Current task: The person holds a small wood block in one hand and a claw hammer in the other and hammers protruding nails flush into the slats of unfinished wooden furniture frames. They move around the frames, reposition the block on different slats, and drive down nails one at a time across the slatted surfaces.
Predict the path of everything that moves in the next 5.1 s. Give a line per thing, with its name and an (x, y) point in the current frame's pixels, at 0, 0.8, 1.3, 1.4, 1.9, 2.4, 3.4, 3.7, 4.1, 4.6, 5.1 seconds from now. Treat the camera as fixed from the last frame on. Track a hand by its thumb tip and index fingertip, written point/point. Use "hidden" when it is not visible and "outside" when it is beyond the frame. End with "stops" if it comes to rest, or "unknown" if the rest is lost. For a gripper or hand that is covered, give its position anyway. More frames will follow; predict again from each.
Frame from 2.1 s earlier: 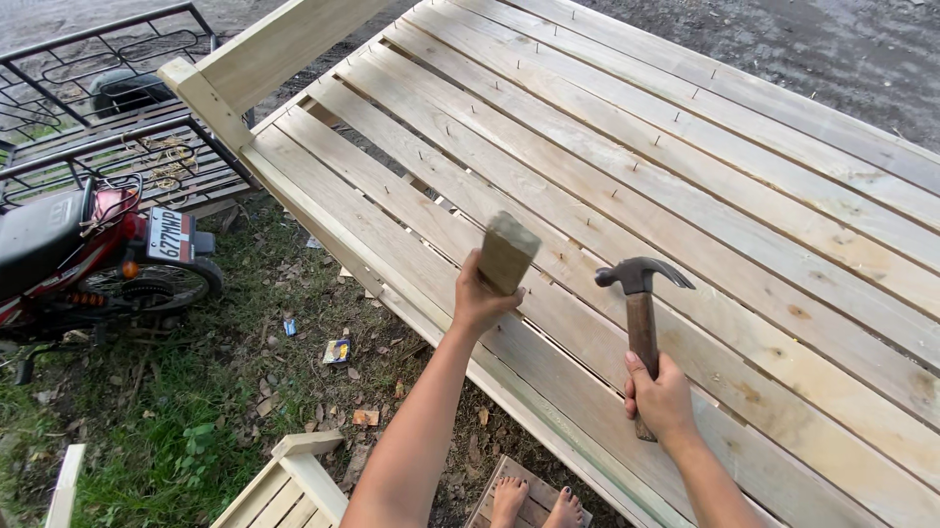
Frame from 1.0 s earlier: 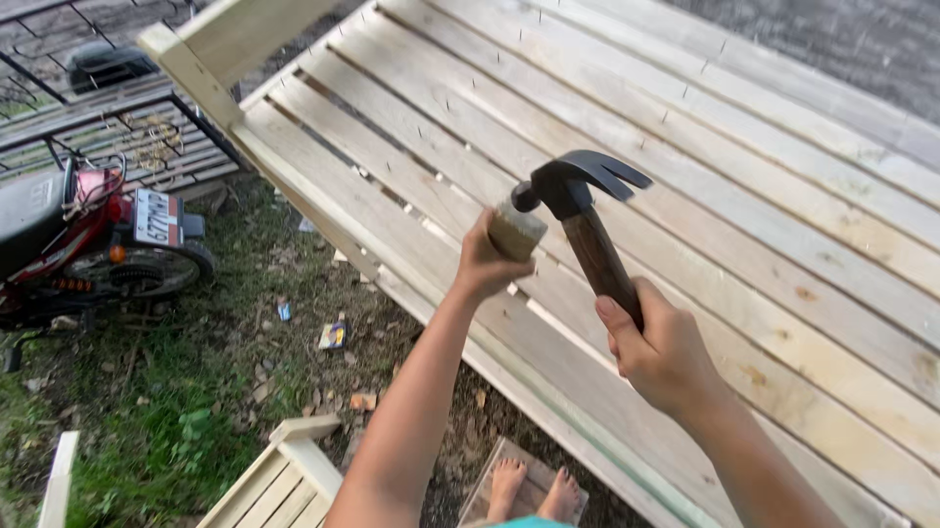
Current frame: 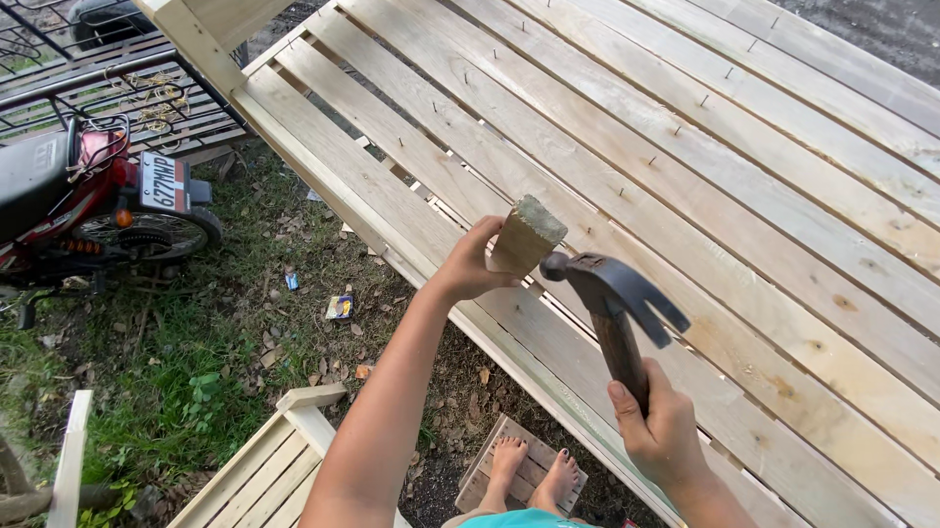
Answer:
claw hammer with wooden handle: (614, 334) (626, 317) (601, 330) (598, 332) (565, 349) (585, 345) (680, 314) (684, 315) (682, 315) (687, 323) (752, 328)
tapered wood block: (524, 241) (524, 247) (524, 247) (524, 247) (524, 247) (524, 247) (525, 239) (472, 233) (296, 177) (603, 296) (638, 329)
left hand: (515, 278)/(517, 223) (481, 269)/(475, 253) (479, 274)/(481, 265) (480, 273)/(481, 263) (481, 270)/(484, 259) (481, 268)/(484, 258) (547, 262)/(504, 215) (514, 249)/(471, 211) (344, 154)/(279, 153) (636, 233)/(576, 234) (655, 317)/(612, 267)
right hand: (612, 383)/(621, 387) (644, 346)/(635, 374) (619, 363)/(617, 389) (613, 372)/(614, 393) (584, 394)/(600, 380) (601, 393)/(617, 380) (682, 370)/(713, 352) (682, 362)/(720, 344) (676, 362)/(713, 343) (678, 363)/(715, 354) (715, 365)/(756, 368)

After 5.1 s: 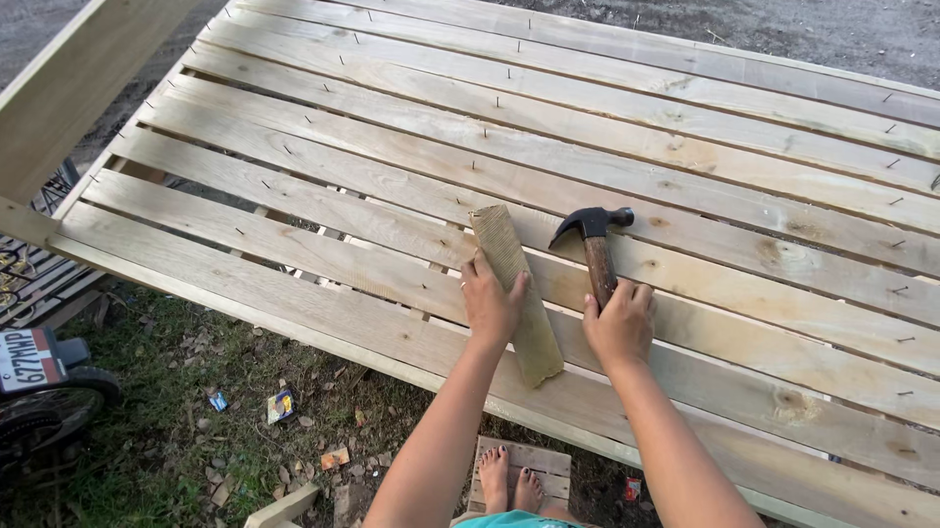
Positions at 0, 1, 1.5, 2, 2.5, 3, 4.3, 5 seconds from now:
claw hammer with wooden handle: (598, 257) (580, 285) (580, 285) (580, 285) (580, 285) (580, 285) (617, 279) (715, 411)
tapered wood block: (515, 295) (519, 299) (519, 299) (519, 299) (519, 299) (519, 299) (505, 280) (516, 444)
left hand: (525, 279)/(477, 252) (530, 339)/(487, 282) (535, 363)/(489, 290) (539, 352)/(488, 285) (538, 352)/(486, 285) (536, 353)/(485, 287) (495, 326)/(488, 280) (502, 519)/(524, 447)
right hand: (588, 298)/(617, 287) (545, 368)/(552, 325) (539, 376)/(552, 337) (547, 369)/(554, 330) (544, 367)/(552, 328) (542, 370)/(550, 336) (601, 357)/(618, 321) (643, 484)/(669, 486)

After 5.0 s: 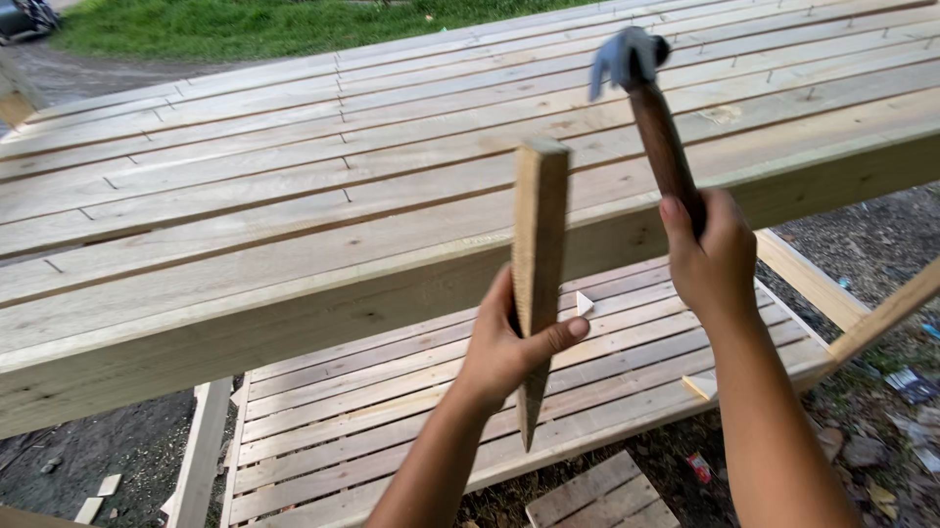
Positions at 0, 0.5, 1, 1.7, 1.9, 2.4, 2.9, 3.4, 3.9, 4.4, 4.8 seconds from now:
claw hammer with wooden handle: (656, 132) (646, 516) outside outside outside outside outside outside outside outside outside
tapered wood block: (536, 286) (631, 474) outside outside outside outside outside outside outside outside outside
small slatted wooden stool: (602, 499) (602, 499) (602, 499) outside (635, 523) (565, 489) outside outside outside outside outside
left hand: (580, 337)/(546, 281) (662, 462)/(667, 472) outside outside (582, 527)/outside (470, 490)/(481, 521) outside outside outside outside outside
right hand: (662, 200)/(682, 203) (626, 527)/(627, 518) outside outside (624, 522)/(642, 519) (552, 490)/(555, 470) outside outside outside outside outside

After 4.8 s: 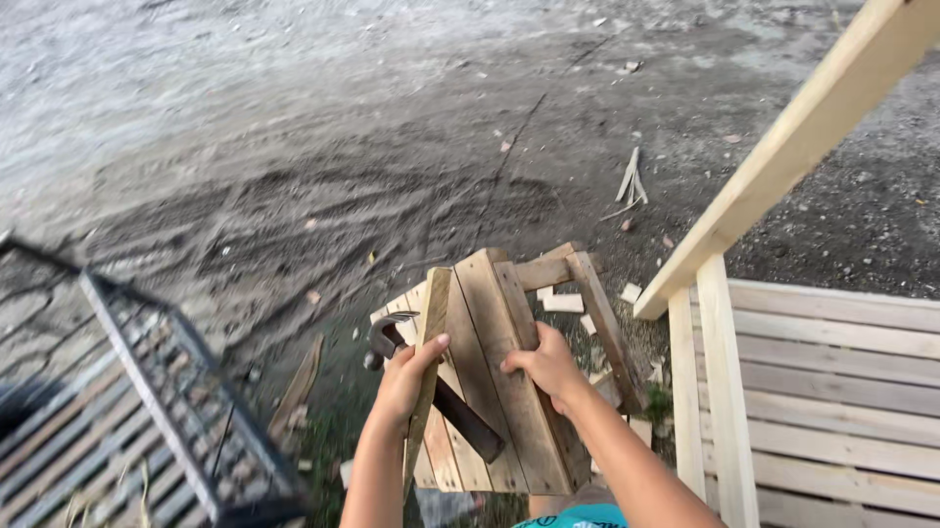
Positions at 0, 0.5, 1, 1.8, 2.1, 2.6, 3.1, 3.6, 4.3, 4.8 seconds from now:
claw hammer with wooden handle: (445, 399) (506, 202) (628, 93) (883, 40) outside outside outside outside outside outside
tapered wood block: (426, 367) (498, 177) (637, 75) (920, 36) outside outside outside outside outside outside
small slatted wooden stool: (492, 367) (544, 180) (655, 107) (903, 65) outside outside outside outside outside outside
left hand: (442, 337)/(442, 356) (515, 160)/(512, 185) (661, 59)/(648, 86) outside/(911, 54) outside outside outside outside outside outside
right hand: (508, 362)/(505, 336) (564, 184)/(568, 173) (670, 110)/(679, 110) (920, 58)/(937, 70) outside outside outside outside outside outside

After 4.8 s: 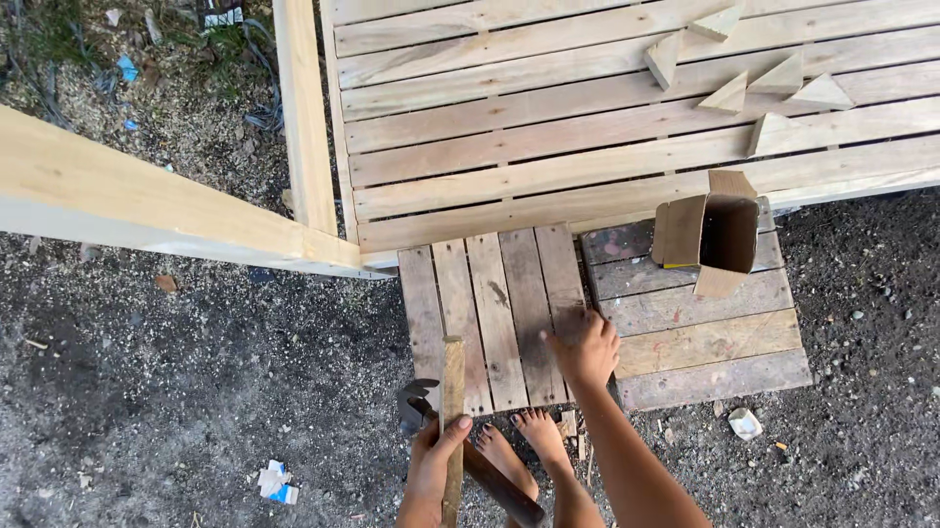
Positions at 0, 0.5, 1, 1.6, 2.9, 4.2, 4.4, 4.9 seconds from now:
claw hammer with wooden handle: (473, 462) (498, 424) (576, 390) (578, 359) (597, 339) hidden hidden hidden
tapered wood block: (452, 422) (519, 417) (605, 387) (596, 335) (603, 305) hidden hidden hidden
small slatted wooden stool: (496, 320) (471, 322) stops
small open yellow cardboard box: (709, 235) (709, 235) (709, 235) (718, 209) (668, 144) (668, 144) (668, 144) hidden
left hand: (463, 419)/(468, 424) (537, 437)/(531, 410) (640, 408)/(617, 389) (624, 341)/(605, 340) (633, 310)/(608, 304) unknown
right hand: (540, 332)/(586, 299) (526, 385)/(495, 391) (650, 316)/(657, 293) (684, 234)/(691, 227) (623, 279)/(606, 284) unknown

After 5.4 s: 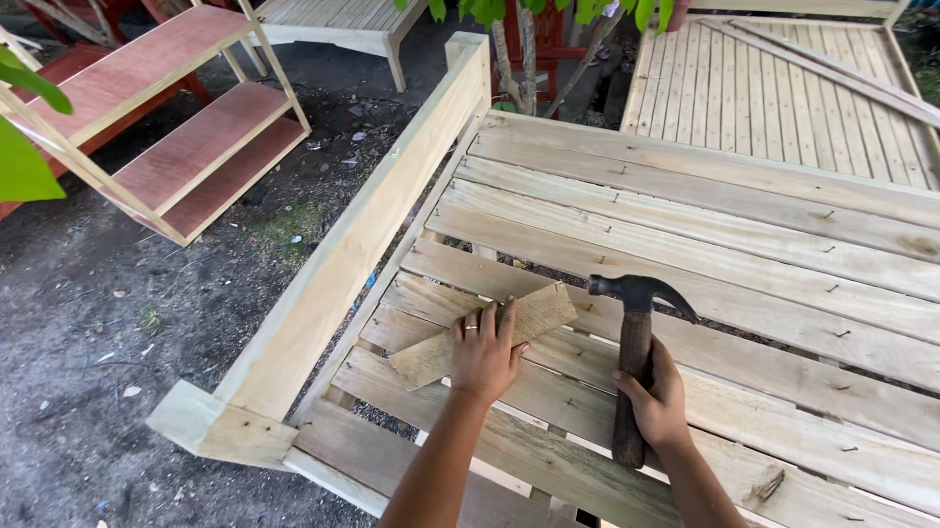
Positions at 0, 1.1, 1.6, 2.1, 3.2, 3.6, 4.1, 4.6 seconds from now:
claw hammer with wooden handle: (634, 355) (650, 375) (658, 370) (655, 337) (579, 289) (519, 297) (612, 327) (560, 284)
tapered wood block: (482, 336) (492, 358) (499, 356) (498, 343) (374, 320) (427, 282) (454, 311) (416, 298)
left hand: (524, 346)/(509, 296) (539, 366)/(518, 314) (544, 364)/(521, 311) (539, 353)/(518, 304) (407, 336)/(356, 318) (440, 304)/(422, 257) (476, 313)/(468, 272) (437, 290)/(417, 251)
right hand: (619, 377)/(635, 338) (634, 390)/(661, 357) (643, 387)/(667, 357) (642, 356)/(655, 341) (568, 326)/(582, 279) (504, 318)/(501, 289) (585, 350)/(594, 320) (539, 309)/(541, 276)

